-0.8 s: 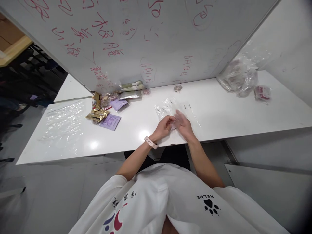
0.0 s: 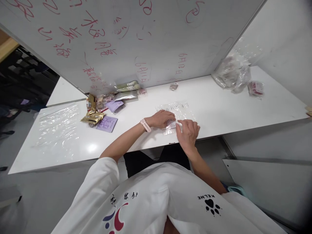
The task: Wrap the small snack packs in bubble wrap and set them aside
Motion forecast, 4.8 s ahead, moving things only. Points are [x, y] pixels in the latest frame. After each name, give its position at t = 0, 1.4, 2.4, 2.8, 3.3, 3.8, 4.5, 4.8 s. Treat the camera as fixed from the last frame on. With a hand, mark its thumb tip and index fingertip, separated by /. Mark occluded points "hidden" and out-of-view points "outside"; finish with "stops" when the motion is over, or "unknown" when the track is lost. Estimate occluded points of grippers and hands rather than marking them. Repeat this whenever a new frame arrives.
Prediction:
small clear plastic bag: [175, 117] [162, 119] [161, 120] [163, 120] [162, 117] [167, 112] [166, 118] [169, 114]
red and white snack packet: [171, 124] [161, 128] [164, 128] [165, 125] [164, 122] [167, 115] [167, 119] [170, 115]
left hand: [165, 123]/[175, 121] [163, 122]/[163, 120] [163, 125]/[161, 124] [167, 119]/[165, 119] [161, 124]/[162, 118] [165, 109]/[165, 107] [163, 119]/[165, 116] [169, 119]/[170, 109]
right hand: [177, 125]/[178, 121] [168, 125]/[167, 121] [166, 133]/[167, 127] [173, 125]/[173, 123] [167, 131]/[169, 123] [173, 113]/[176, 118] [168, 123]/[171, 120] [176, 112]/[175, 114]

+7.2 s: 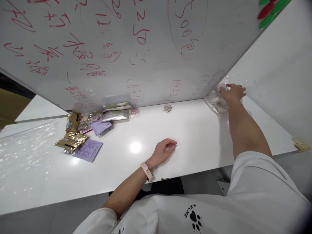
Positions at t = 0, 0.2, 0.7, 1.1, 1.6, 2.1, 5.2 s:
clear plastic bag: [24, 159] [24, 159] [24, 159] [24, 159] [12, 176] [20, 188] [127, 164]
left hand: [175, 147]/[177, 145] [175, 146]/[176, 146] [114, 149]/[115, 148] [50, 173]/[38, 173] [46, 185]/[46, 188] [75, 184]/[65, 184] [67, 155]/[99, 148]
right hand: [220, 86]/[228, 88] [218, 87]/[224, 86] [168, 139]/[167, 134] [167, 141]/[166, 135] [167, 141]/[166, 135] [157, 153]/[156, 147] [152, 175]/[148, 164]

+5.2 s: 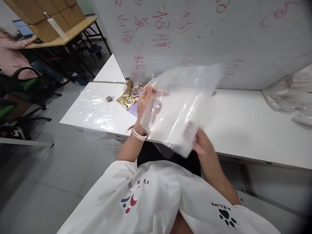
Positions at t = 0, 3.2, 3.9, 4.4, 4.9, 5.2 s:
clear plastic bag: [181, 109] [189, 127] [189, 127] [192, 127] [199, 126] [197, 126]
gold foil snack packet: hidden [181, 125] [175, 124] [174, 125] [178, 121] [175, 121]
left hand: [150, 88]/[161, 95] [180, 132]/[179, 120] [175, 127]/[172, 118] [162, 124]/[161, 125] [183, 131]/[189, 127] [178, 132]/[185, 129]

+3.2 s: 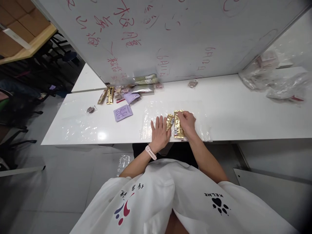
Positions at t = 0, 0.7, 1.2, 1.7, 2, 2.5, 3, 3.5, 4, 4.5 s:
clear plastic bag: [176, 124] [176, 124] [178, 123] [185, 120] [184, 120] [187, 120] [189, 120] [193, 119] [198, 118] [199, 118]
gold foil snack packet: [169, 122] [163, 122] [163, 123] [166, 118] [164, 119] [171, 121] [175, 120] [180, 120] [190, 117] [197, 120]
gold foil snack packet: hidden [171, 122] [172, 120] [172, 120] [172, 120] [174, 120] [178, 120] [184, 120] [193, 117] [200, 119]
left hand: [169, 129]/[167, 118] [164, 125]/[160, 117] [150, 125]/[149, 127] [171, 128]/[177, 123] [168, 130]/[174, 125] [168, 128]/[166, 121] [182, 136]/[184, 124] [182, 131]/[180, 120] [191, 133]/[198, 127] [197, 129]/[197, 122]

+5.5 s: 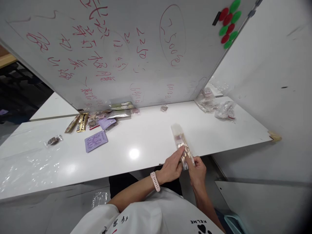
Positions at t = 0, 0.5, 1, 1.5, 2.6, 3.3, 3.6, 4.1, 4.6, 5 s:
clear plastic bag: [182, 146] [232, 84] [216, 93] hidden hidden hidden hidden hidden hidden hidden
gold foil snack packet: [182, 146] [232, 83] hidden hidden hidden hidden hidden hidden hidden hidden
gold foil snack packet: [183, 146] [232, 83] hidden hidden hidden hidden hidden hidden hidden hidden
flat purple packet: [97, 141] [97, 141] [97, 141] [95, 143] [117, 147] [117, 147] [117, 147] [117, 147] [119, 146] [108, 143]
large clear zip bag: [30, 166] [30, 166] [30, 166] [30, 166] [23, 164] [54, 170] [89, 179] [149, 134] [139, 146] [139, 146]
left hand: [180, 163]/[184, 146] [147, 153]/[149, 143] [148, 153]/[152, 146] [113, 148]/[108, 140] [51, 162]/[50, 160] [37, 158]/[32, 162] [79, 152]/[80, 158] [144, 136]/[148, 140] [123, 151]/[119, 140] [108, 147]/[109, 138]
right hand: [187, 157]/[191, 165] [236, 89]/[231, 85] [212, 85]/[223, 90] [159, 145]/[157, 138] [159, 144]/[158, 137] [158, 144]/[158, 137] [126, 183]/[131, 148] [167, 150]/[164, 143] [181, 137]/[181, 128] [147, 140]/[147, 132]

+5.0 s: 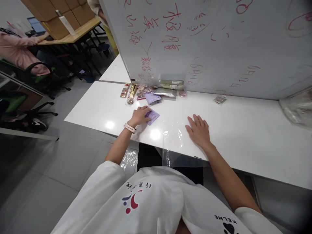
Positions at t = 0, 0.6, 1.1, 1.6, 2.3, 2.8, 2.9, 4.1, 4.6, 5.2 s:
flat purple packet: [151, 116] [143, 108] stops
large clear zip bag: [190, 133] [190, 133] [190, 133] [190, 133] [190, 133] [190, 133] [190, 133] [211, 136] stops
round brown snack in clear wrapper: [130, 101] hidden hidden hidden hidden [209, 142] [210, 143] [198, 141] stops
oval brown snack in clear wrapper: hidden hidden hidden hidden hidden [194, 141] [182, 138] stops
left hand: [149, 119]/[151, 111] [137, 101]/[132, 92] [142, 93]/[139, 87] [144, 94]/[146, 88] [193, 148]/[193, 128] [180, 164]/[194, 147] [170, 152]/[182, 147] [156, 127]/[152, 134] [153, 127]/[152, 133] [158, 128]/[154, 136]
right hand: [188, 126]/[189, 118] [182, 121]/[182, 115] [182, 121]/[182, 115] [182, 121]/[182, 115] [197, 136]/[193, 132] [196, 162]/[203, 143] [201, 161]/[206, 145] [225, 152]/[222, 154] [277, 179]/[275, 179] [265, 152]/[282, 151]

